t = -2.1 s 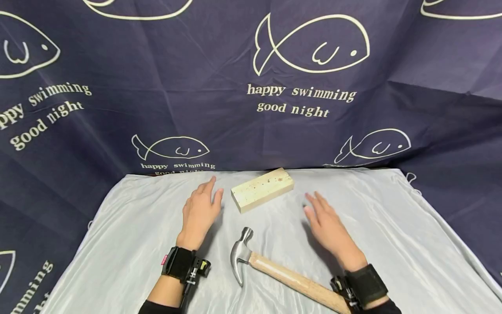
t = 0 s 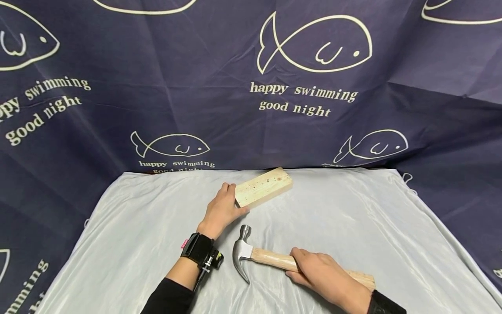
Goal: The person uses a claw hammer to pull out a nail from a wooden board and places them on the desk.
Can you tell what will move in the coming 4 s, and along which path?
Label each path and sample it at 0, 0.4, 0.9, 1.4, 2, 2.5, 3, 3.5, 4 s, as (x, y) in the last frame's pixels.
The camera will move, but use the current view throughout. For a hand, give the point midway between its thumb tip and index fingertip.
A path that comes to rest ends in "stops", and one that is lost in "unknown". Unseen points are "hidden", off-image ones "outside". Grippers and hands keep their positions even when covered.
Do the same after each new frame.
claw hammer with wooden handle: (286, 263) (288, 262) (299, 258) (300, 255) (301, 245) (303, 242) (301, 242) (300, 243) (297, 242)
pale wooden board with holes: (262, 189) (260, 189) (256, 195) (252, 201) (249, 208) (251, 213) (252, 214) (255, 207) (255, 207)
left hand: (239, 198) (239, 201) (233, 210) (230, 221) (229, 226) (232, 239) (234, 234) (240, 216) (254, 220)
right hand: (288, 274) (289, 272) (299, 270) (302, 266) (305, 257) (306, 253) (304, 253) stops

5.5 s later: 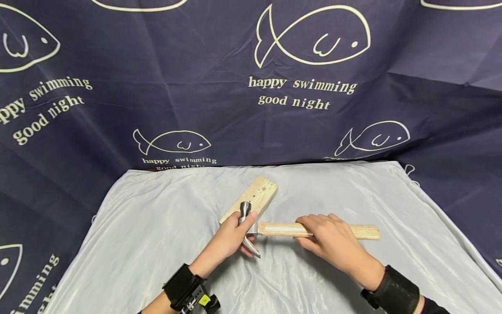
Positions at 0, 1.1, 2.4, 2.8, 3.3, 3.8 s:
claw hammer with wooden handle: (293, 229) (290, 208) (297, 202) (300, 200) (303, 202) (314, 201)
left hand: (251, 220) (246, 206) (247, 204) (250, 205) (253, 214) (260, 222)
right hand: (295, 234) (298, 227) (309, 186) (308, 183) (305, 185) (313, 206)

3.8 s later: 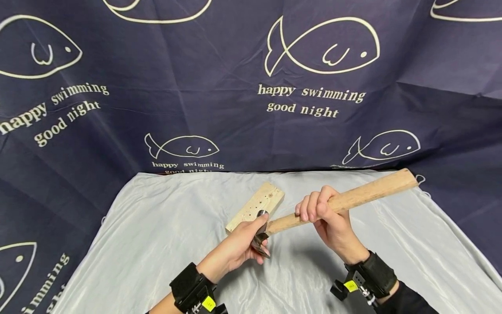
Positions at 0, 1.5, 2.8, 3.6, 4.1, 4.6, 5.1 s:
claw hammer with wooden handle: (322, 208) (327, 205) (324, 192) (311, 182) (298, 180) (294, 176) (276, 172)
pale wooden board with holes: (256, 208) (256, 208) (249, 213) (248, 210) (247, 210) (248, 212) (241, 214)
left hand: (266, 227) (281, 253) (240, 217) (244, 233) (247, 235) (242, 239) (236, 240)
right hand: (320, 213) (328, 200) (328, 175) (306, 166) (283, 170) (284, 153) (264, 149)

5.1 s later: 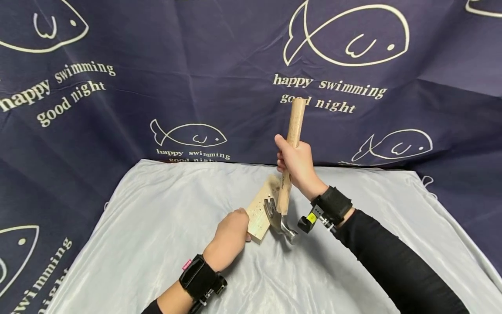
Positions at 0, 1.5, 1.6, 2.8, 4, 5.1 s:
claw hammer with wooden handle: (289, 167) (269, 162) (269, 162) (252, 159) (264, 159) (290, 162)
left hand: (243, 234) (235, 221) (235, 221) (248, 231) (250, 225) (250, 225)
right hand: (278, 143) (253, 142) (252, 142) (231, 154) (247, 154) (273, 153)

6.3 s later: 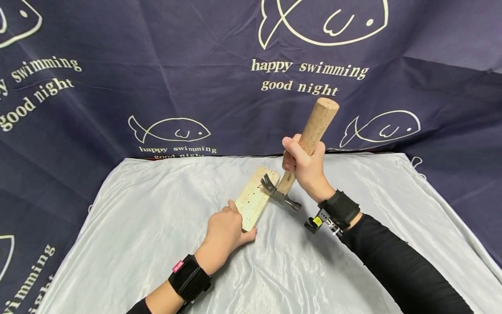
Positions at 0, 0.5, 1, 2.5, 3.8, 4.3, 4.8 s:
claw hammer with wooden handle: (302, 154) (303, 153) (306, 147) (308, 168) (324, 181) (327, 183) (321, 187)
small metal nail: hidden hidden hidden (252, 195) (213, 207) (211, 210) (210, 211)
left hand: (239, 216) (239, 218) (241, 220) (249, 199) (210, 209) (206, 217) (207, 218)
right hand: (288, 148) (290, 146) (291, 142) (288, 168) (307, 176) (311, 178) (306, 182)

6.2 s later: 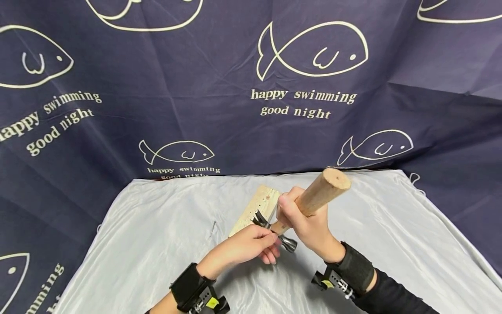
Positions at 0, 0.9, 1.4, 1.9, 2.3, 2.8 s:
claw hammer with wooden handle: (302, 207) (269, 252) (262, 248) (252, 241) (231, 234) (209, 235)
left hand: (278, 246) (268, 217) (269, 220) (264, 214) (243, 203) (221, 197)
right hand: (281, 206) (253, 265) (243, 279) (235, 281) (254, 259) (268, 252)

